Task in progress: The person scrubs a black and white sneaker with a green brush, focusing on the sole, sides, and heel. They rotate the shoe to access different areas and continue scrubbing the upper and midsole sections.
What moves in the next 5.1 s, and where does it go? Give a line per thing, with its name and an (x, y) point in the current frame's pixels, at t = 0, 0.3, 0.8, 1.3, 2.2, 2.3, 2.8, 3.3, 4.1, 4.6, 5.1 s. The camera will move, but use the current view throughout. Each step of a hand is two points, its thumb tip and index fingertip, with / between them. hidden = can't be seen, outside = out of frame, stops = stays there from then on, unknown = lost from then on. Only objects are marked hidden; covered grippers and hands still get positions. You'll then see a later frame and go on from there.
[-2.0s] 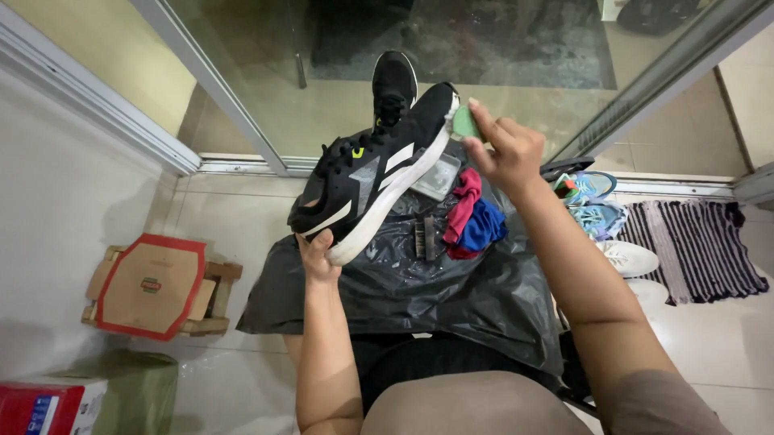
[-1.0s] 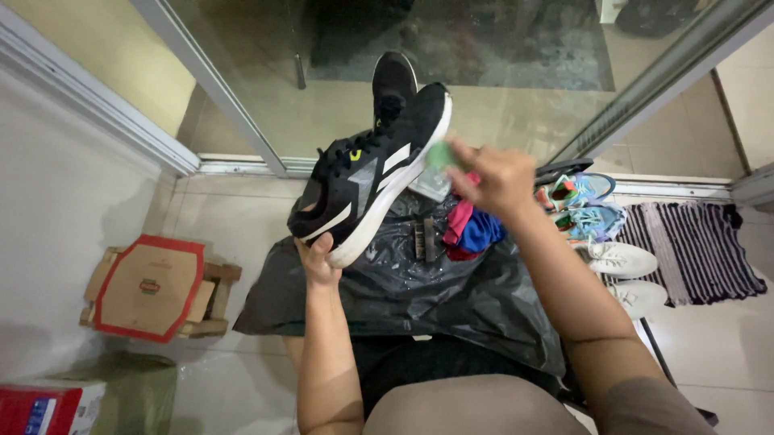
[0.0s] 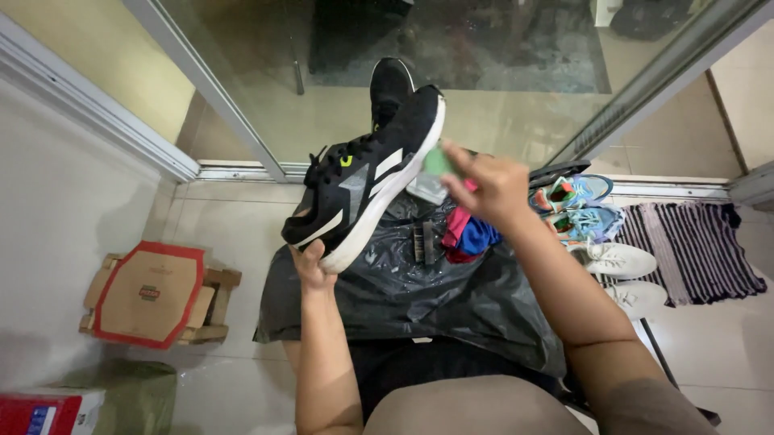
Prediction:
black and white sneaker: (363, 180) (366, 179) (366, 179) (370, 179) (376, 182) (375, 182) (373, 180) (368, 173) (389, 175) (427, 174) (443, 187)
green scrub brush: (440, 163) (450, 149) (441, 168) (448, 161) (480, 114) (471, 127) (466, 120) (417, 191) (439, 202) (462, 192) (472, 189)
left hand: (323, 239)/(303, 209) (329, 238)/(310, 207) (325, 238)/(307, 209) (324, 237)/(308, 207) (324, 236)/(312, 207) (325, 236)/(312, 207) (322, 233)/(311, 206) (327, 237)/(317, 210) (348, 233)/(338, 210) (414, 250)/(377, 200) (387, 238)/(385, 190)
right hand: (443, 177)/(444, 149) (453, 164)/(457, 136) (441, 180)/(441, 151) (448, 175)/(449, 146) (477, 126)/(487, 93) (469, 143)/(474, 110) (464, 137)/(471, 105) (419, 206)/(423, 178) (414, 212)/(421, 187) (471, 195)/(446, 216) (481, 182)/(447, 180)

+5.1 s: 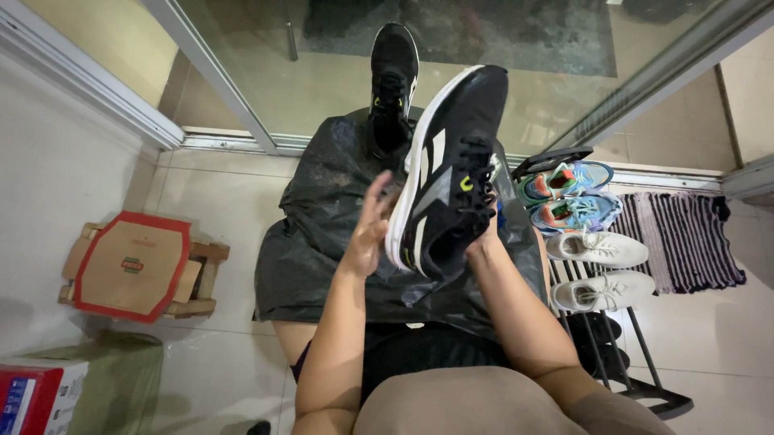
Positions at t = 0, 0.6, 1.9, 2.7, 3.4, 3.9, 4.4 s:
black and white sneaker: (447, 172) (424, 167) (403, 158) (413, 179) (415, 180) stops
green scrub brush: (478, 175) (489, 172) (432, 151) (434, 158) (464, 120) (451, 135) (475, 117)
left hand: (387, 226)/(386, 173) (409, 237)/(395, 206) (401, 219)/(358, 188) (400, 228)/(376, 194) (397, 230)/(374, 193) (397, 229)/(375, 193) (394, 219)/(381, 190)
right hand: (489, 168)/(452, 164) (510, 171)/(471, 156) (431, 160)/(435, 134) (435, 166)/(437, 140) (458, 132)/(466, 106) (445, 149)/(451, 120) (473, 121)/(482, 101)

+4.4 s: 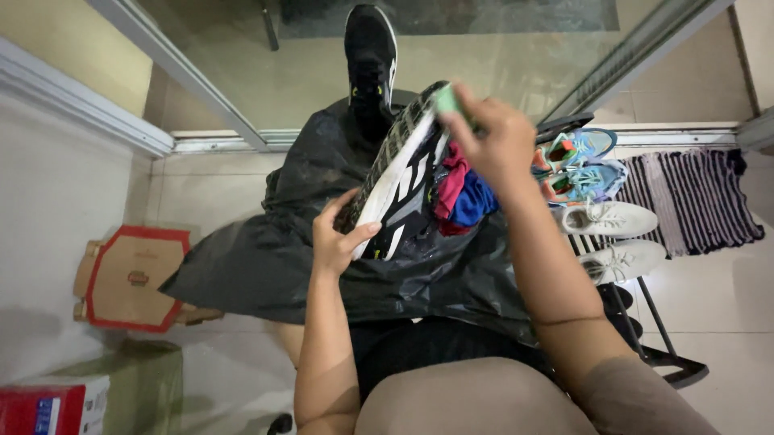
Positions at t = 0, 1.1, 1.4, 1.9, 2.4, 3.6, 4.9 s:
black and white sneaker: (399, 175) (379, 180) (376, 177) (366, 163) (363, 146) (366, 195) (362, 181)
green scrub brush: (449, 104) (425, 130) (423, 126) (409, 95) (393, 77) (374, 126) (365, 179)
left hand: (375, 221)/(360, 190) (358, 228)/(341, 190) (350, 219)/(340, 186) (338, 206)/(331, 176) (346, 200)/(332, 161) (367, 222)/(349, 181) (381, 216)/(340, 168)
right hand: (446, 110)/(456, 85) (417, 144)/(424, 113) (419, 137)/(426, 106) (400, 104)/(407, 71) (383, 90)/(388, 56) (359, 140)/(360, 101) (358, 194)/(344, 171)

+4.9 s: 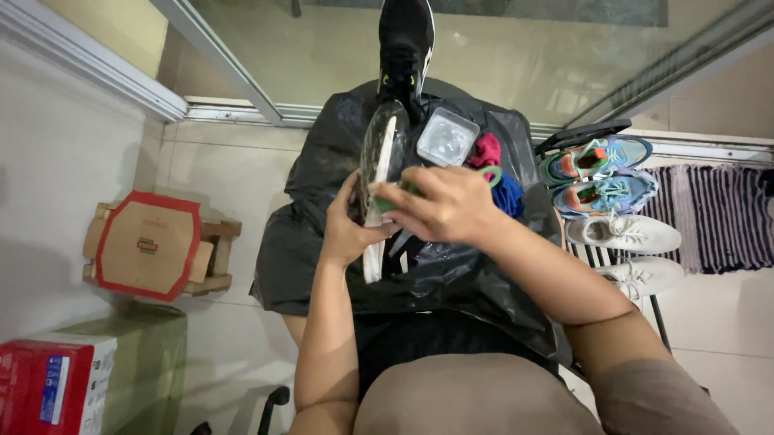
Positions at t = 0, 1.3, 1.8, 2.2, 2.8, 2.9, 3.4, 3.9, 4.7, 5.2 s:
black and white sneaker: (387, 187) (377, 210) (372, 217) (374, 214) (398, 183) (394, 192) (376, 195) (380, 165) (372, 168) (366, 188)
green scrub brush: (397, 196) (385, 198) (465, 156) (491, 197) (438, 218) (437, 220) (422, 217) (430, 158) (406, 197) (403, 200)
left hand: (404, 227)/(366, 170) (394, 238)/(345, 185) (368, 236)/(358, 227) (353, 232)/(354, 198) (400, 230)/(390, 194) (398, 238)/(386, 201) (383, 238)/(367, 192) (375, 201)/(369, 164) (367, 197)/(375, 165) (356, 209)/(365, 175)
right hand: (386, 210)/(375, 185) (386, 210)/(370, 195) (467, 156)/(460, 130) (502, 198)/(496, 179) (438, 235)/(446, 203) (436, 237)/(444, 206) (422, 232)/(424, 199) (438, 183)/(434, 144) (425, 225)/(422, 196) (421, 227)/(425, 196)

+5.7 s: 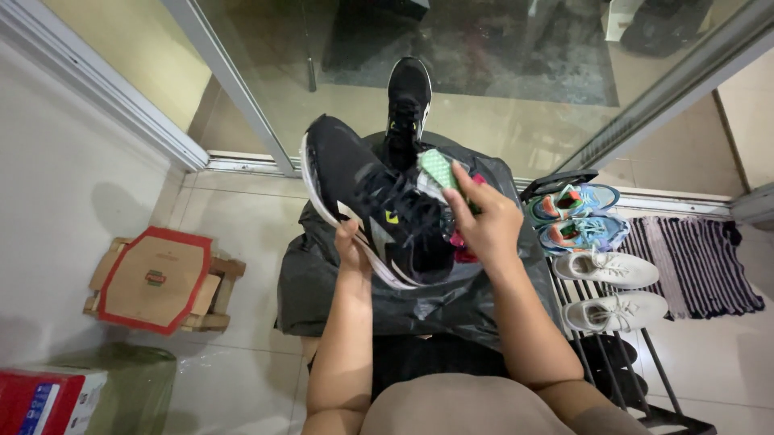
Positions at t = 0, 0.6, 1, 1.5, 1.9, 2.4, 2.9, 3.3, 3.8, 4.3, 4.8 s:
black and white sneaker: (376, 203) (380, 204) (359, 202) (359, 202) (342, 199) (340, 193) (351, 191) (349, 193) (331, 196) (337, 195) (338, 199)
green scrub brush: (440, 172) (440, 172) (410, 209) (445, 176) (427, 201) (435, 190) (426, 190) (416, 199) (459, 182) (411, 225) (458, 187)
left hand: (358, 219)/(364, 188) (363, 223)/(371, 200) (344, 220)/(351, 187) (332, 218)/(341, 187) (329, 190)/(327, 181) (346, 202)/(336, 197) (375, 207)/(354, 199) (369, 211)/(354, 206) (343, 218)/(336, 214) (357, 217)/(350, 212) (369, 213)/(351, 204)
right hand: (448, 195)/(452, 167) (448, 194)/(453, 167) (423, 230)/(424, 201) (451, 198)/(455, 172) (436, 221)/(441, 193) (438, 205)/(451, 185) (433, 208)/(443, 190) (423, 216)/(433, 197) (469, 202)/(476, 179) (430, 225)/(431, 213) (478, 197)/(484, 182)

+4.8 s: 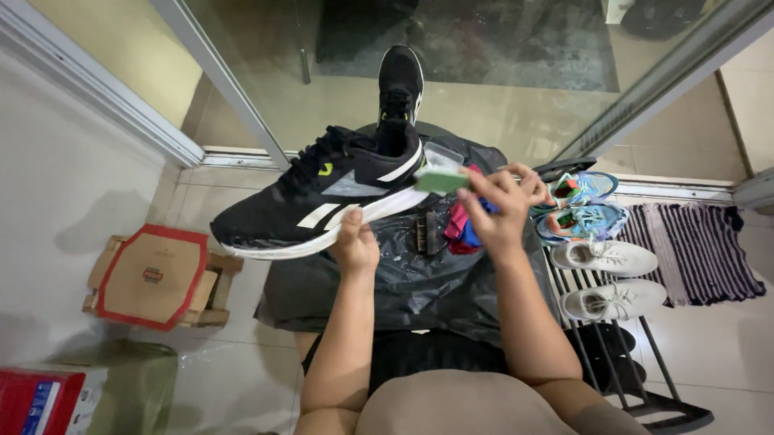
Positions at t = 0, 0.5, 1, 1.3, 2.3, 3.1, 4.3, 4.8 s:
black and white sneaker: (324, 197) (353, 189) (350, 189) (355, 185) (362, 182) (365, 180) (379, 188) (401, 194)
green scrub brush: (443, 181) (392, 213) (379, 212) (369, 213) (389, 192) (383, 197) (429, 191) (453, 203)
left hand: (356, 210)/(338, 201) (351, 234)/(359, 207) (372, 227)/(361, 202) (370, 224)/(368, 205) (372, 211)/(360, 203) (380, 192)/(324, 197) (377, 193)/(319, 193) (381, 234)/(359, 160)
right hand: (463, 191)/(468, 176) (415, 220)/(416, 205) (400, 227)/(402, 208) (393, 226)/(397, 207) (404, 214)/(409, 196) (395, 224)/(401, 202) (420, 218)/(440, 172) (447, 227)/(456, 174)

